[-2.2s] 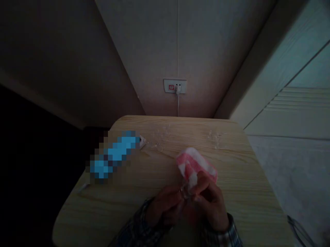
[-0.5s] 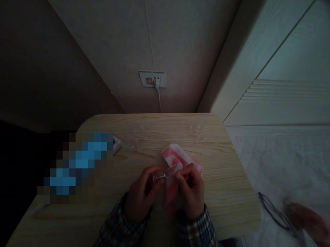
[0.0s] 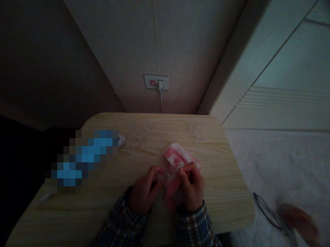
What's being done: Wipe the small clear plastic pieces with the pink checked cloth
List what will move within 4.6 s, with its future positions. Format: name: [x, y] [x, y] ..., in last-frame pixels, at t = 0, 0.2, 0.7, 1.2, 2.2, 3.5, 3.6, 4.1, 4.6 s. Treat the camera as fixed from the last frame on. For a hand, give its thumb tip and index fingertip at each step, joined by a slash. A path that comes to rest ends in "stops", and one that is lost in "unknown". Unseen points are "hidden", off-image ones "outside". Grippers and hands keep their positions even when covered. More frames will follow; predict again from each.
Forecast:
left hand: [164, 181]/[162, 175] [164, 181]/[162, 180] [157, 174]/[154, 186] [150, 170]/[150, 184] [162, 179]/[160, 183] [158, 174]/[157, 179] [157, 173]/[156, 179] [164, 177]/[164, 172] [168, 184]/[163, 178]
right hand: [180, 170]/[181, 175] [180, 170]/[181, 175] [174, 173]/[177, 177] [168, 176]/[173, 177] [175, 171]/[175, 174] [172, 173]/[171, 173] [171, 174]/[170, 173] [178, 171]/[176, 170] [182, 169]/[180, 169]

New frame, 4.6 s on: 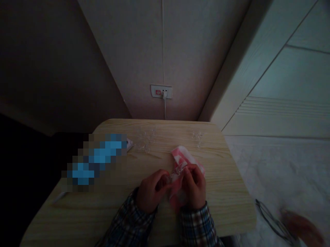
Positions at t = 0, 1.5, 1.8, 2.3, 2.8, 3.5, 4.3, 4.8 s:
small clear plastic piece: [174, 176] [166, 172] [165, 172] [163, 172] [165, 174] [162, 174] [160, 173] [164, 172]
left hand: [173, 184]/[169, 179] [168, 179]/[165, 168] [165, 174]/[162, 172] [163, 172]/[159, 172] [166, 176]/[163, 175] [163, 174]/[160, 173] [160, 174]/[158, 172] [163, 176]/[161, 173]
right hand: [186, 170]/[185, 170] [179, 174]/[177, 174] [177, 175]/[176, 173] [178, 176]/[175, 171] [179, 175]/[180, 174] [177, 176]/[174, 173] [171, 181]/[169, 176] [178, 177]/[176, 171]

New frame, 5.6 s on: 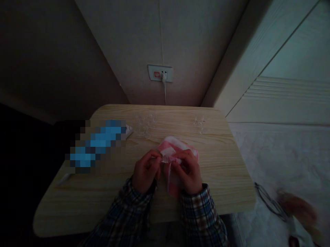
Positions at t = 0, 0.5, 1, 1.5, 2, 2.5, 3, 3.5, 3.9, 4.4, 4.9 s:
left hand: [161, 158]/[161, 162] [160, 159]/[164, 162] [166, 161]/[165, 157] [166, 163]/[165, 158] [166, 163]/[166, 162] [166, 162]/[165, 158] [167, 163]/[164, 158] [164, 162]/[162, 158] [163, 162]/[162, 157] stops
right hand: [174, 163]/[173, 159] [176, 161]/[174, 157] [178, 160]/[177, 156] [177, 161]/[176, 158] [179, 162]/[177, 158] [179, 160]/[178, 156] [180, 161]/[179, 155] [177, 163]/[174, 157] [176, 163]/[173, 158] [175, 163]/[171, 159] [177, 163]/[178, 155]

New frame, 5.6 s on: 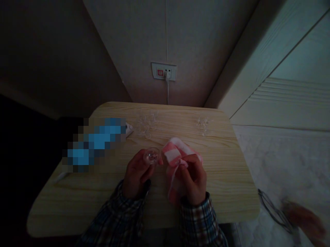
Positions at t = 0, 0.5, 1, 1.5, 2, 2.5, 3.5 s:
pink checked cloth: [179, 163] [179, 164] [179, 164] [177, 165] [175, 165] [174, 167] [174, 169]
small clear plastic piece: [152, 156] [151, 149] [163, 157] [166, 163] stops
left hand: [151, 159]/[153, 158] [149, 153]/[155, 161] [160, 161]/[157, 170] [166, 168]/[163, 172] [166, 169]/[164, 170] [167, 170]/[165, 170] [167, 171]/[164, 173]
right hand: [184, 165]/[181, 163] [185, 163]/[184, 160] [187, 162]/[187, 160] [180, 166]/[182, 163] [172, 169]/[175, 170] [180, 165]/[183, 158] [178, 167]/[179, 163]

